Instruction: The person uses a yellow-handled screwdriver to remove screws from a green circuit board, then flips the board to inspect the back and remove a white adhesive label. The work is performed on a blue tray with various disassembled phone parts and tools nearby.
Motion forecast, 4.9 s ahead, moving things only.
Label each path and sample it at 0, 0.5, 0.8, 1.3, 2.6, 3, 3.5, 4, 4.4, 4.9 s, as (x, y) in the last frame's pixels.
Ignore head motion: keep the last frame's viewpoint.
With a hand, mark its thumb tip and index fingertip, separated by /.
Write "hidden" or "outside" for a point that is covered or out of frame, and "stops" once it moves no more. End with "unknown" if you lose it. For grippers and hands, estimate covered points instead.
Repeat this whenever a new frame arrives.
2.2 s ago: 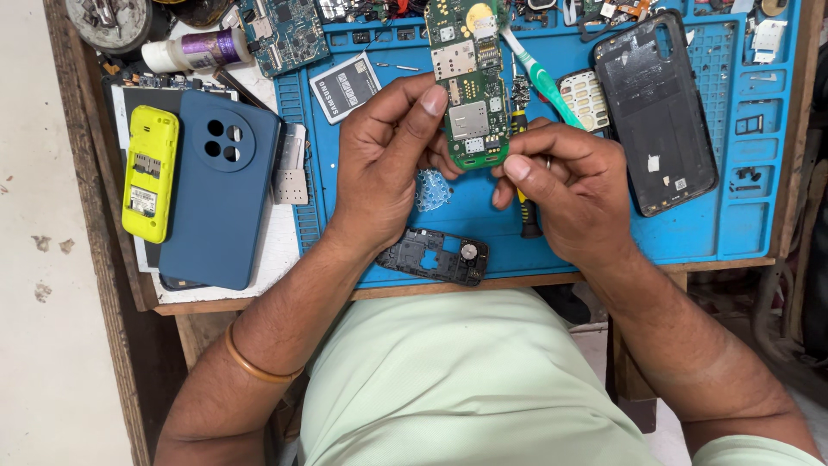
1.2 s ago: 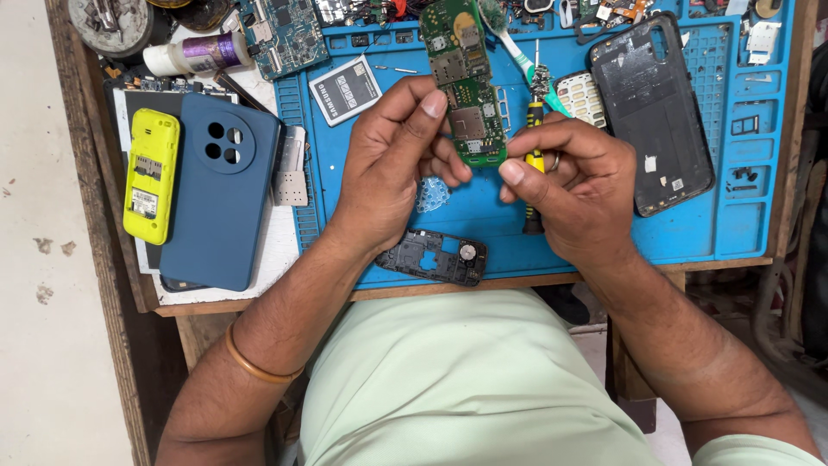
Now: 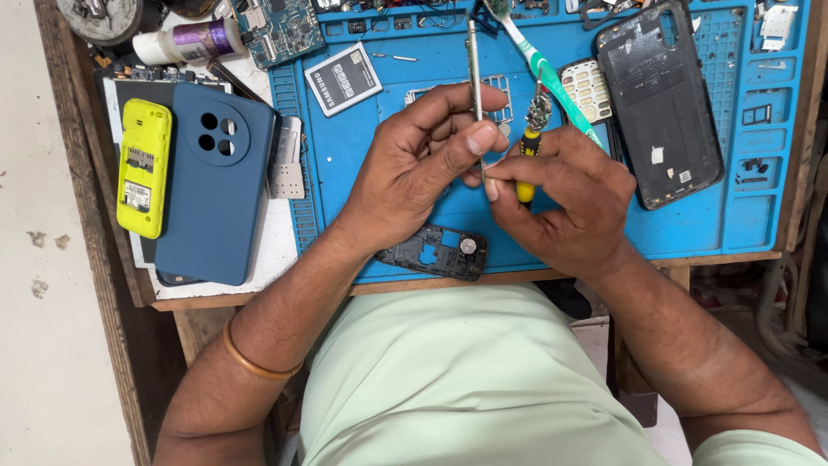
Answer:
green phone circuit board with screen and white keypad sheet: (476, 101) (479, 106) (488, 114) (472, 97) (474, 100) (476, 104) (483, 114) (471, 104) (482, 113) (484, 119)
yellow and black screwdriver: (530, 145) (530, 138) (555, 118) (541, 139) (535, 145) (531, 148) (565, 115) (532, 146) (536, 130) (531, 127)
left hand: (479, 136)/(500, 102) (475, 132)/(515, 103) (473, 134)/(517, 130) (463, 114)/(511, 95) (475, 124)/(508, 101) (477, 134)/(506, 107) (475, 131)/(520, 110) (471, 121)/(503, 100) (477, 132)/(513, 115) (488, 172)/(513, 128)
right hand: (492, 176)/(499, 166) (495, 178)/(511, 165) (517, 157)/(529, 148) (489, 179)/(500, 151) (492, 183)/(499, 164) (491, 184)/(505, 171) (519, 157)/(532, 142) (496, 180)/(501, 161) (502, 173)/(515, 162) (499, 176)/(512, 160)

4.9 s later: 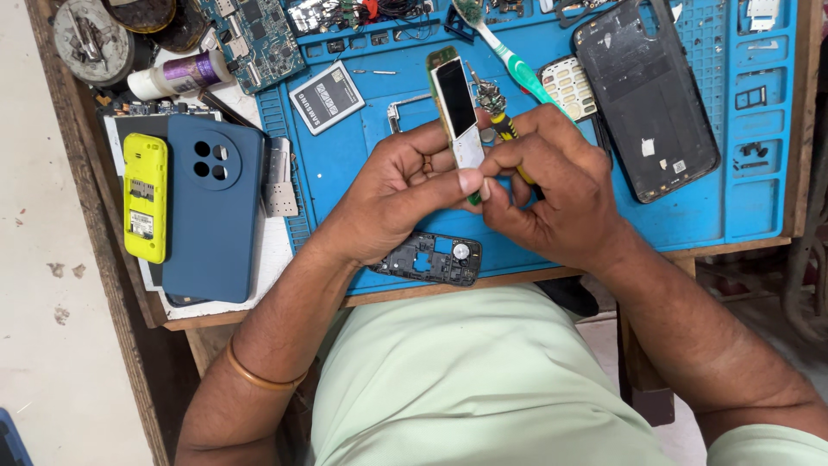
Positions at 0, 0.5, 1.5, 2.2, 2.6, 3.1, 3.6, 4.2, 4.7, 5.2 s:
green phone circuit board with screen and white keypad sheet: (459, 127) (441, 116) (443, 119) (456, 133) (459, 136) (458, 134) (469, 127) (471, 119) (465, 122) (466, 123)
yellow and black screwdriver: (506, 132) (508, 125) (481, 136) (515, 128) (522, 119) (512, 129) (532, 122) (515, 117) (505, 114) (507, 120)
left hand: (465, 178)/(490, 133) (454, 161)/(471, 96) (445, 134)/(474, 88) (457, 144)/(494, 120) (444, 133)/(501, 122) (433, 117)/(495, 150) (433, 125)/(477, 125) (437, 122)/(475, 105) (432, 125)/(466, 113) (429, 123)/(466, 114)
right hand: (478, 181)/(490, 165) (477, 176)/(478, 149) (462, 179)/(473, 166) (492, 168)/(508, 161) (506, 161)/(511, 158) (489, 176)/(499, 172) (501, 164)/(514, 160) (513, 144)/(513, 147) (512, 141)/(509, 150) (504, 155)/(506, 158)

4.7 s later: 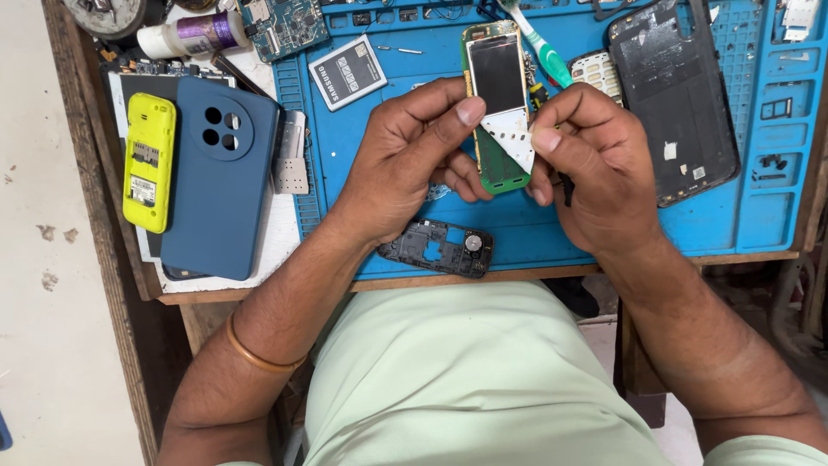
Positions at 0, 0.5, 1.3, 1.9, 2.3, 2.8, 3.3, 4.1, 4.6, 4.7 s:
green phone circuit board with screen and white keypad sheet: (499, 109) (501, 110) (508, 101) (495, 93) (494, 93) (493, 92) (499, 99) stops
yellow and black screwdriver: (542, 104) (544, 110) (558, 101) (556, 101) (556, 103) (580, 94) (579, 98) (567, 104) stops
left hand: (468, 109)/(501, 99) (465, 107)/(501, 101) (495, 142)/(512, 113) (491, 140)/(494, 118) (488, 138)/(491, 115) (493, 149)/(503, 93) (491, 158)/(505, 111) (495, 153)/(495, 139) (494, 152)/(492, 143) (496, 155)/(494, 146)
right hand: (547, 133)/(542, 142) (538, 147)/(539, 150) (547, 138)/(548, 147) (549, 142)/(537, 134) (529, 157)/(531, 127) (547, 130)/(552, 128) (549, 134)/(556, 137) (540, 141)/(547, 144) (512, 161)/(521, 142) (510, 161)/(523, 150)

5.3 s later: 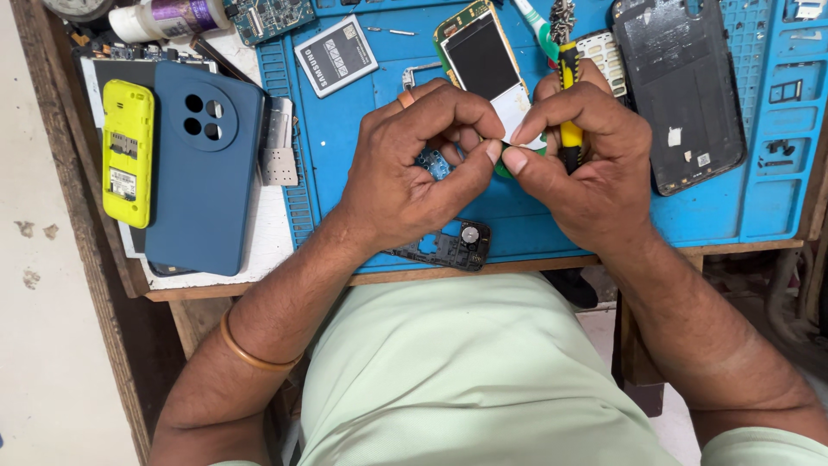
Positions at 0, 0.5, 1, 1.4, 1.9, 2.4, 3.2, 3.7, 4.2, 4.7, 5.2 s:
green phone circuit board with screen and white keypad sheet: (493, 88) (496, 91) (490, 92) (494, 85) (508, 74) (511, 79) (512, 81) (511, 79) (510, 80) (515, 78) (530, 71)
yellow and black screwdriver: (569, 80) (563, 85) (542, 76) (543, 79) (550, 89) (555, 94) (555, 95) (557, 94) (558, 94) (562, 98) (571, 94)
left hand: (491, 151)/(493, 136) (497, 156)/(499, 143) (479, 119)/(496, 96) (473, 109)/(486, 72) (472, 110)/(477, 59) (466, 115)/(477, 55) (467, 117)/(479, 49) (468, 116)/(479, 46) (470, 110)/(476, 31) (467, 113)/(490, 96) (485, 133)/(490, 72)
right hand: (507, 156)/(525, 147) (512, 157)/(528, 148) (540, 121)/(525, 128) (537, 123)/(526, 121) (536, 119)/(546, 128) (529, 125)/(548, 130) (531, 128)/(551, 130) (531, 126)/(551, 132) (532, 124)/(552, 130) (535, 124)/(554, 124) (535, 120)/(565, 106)

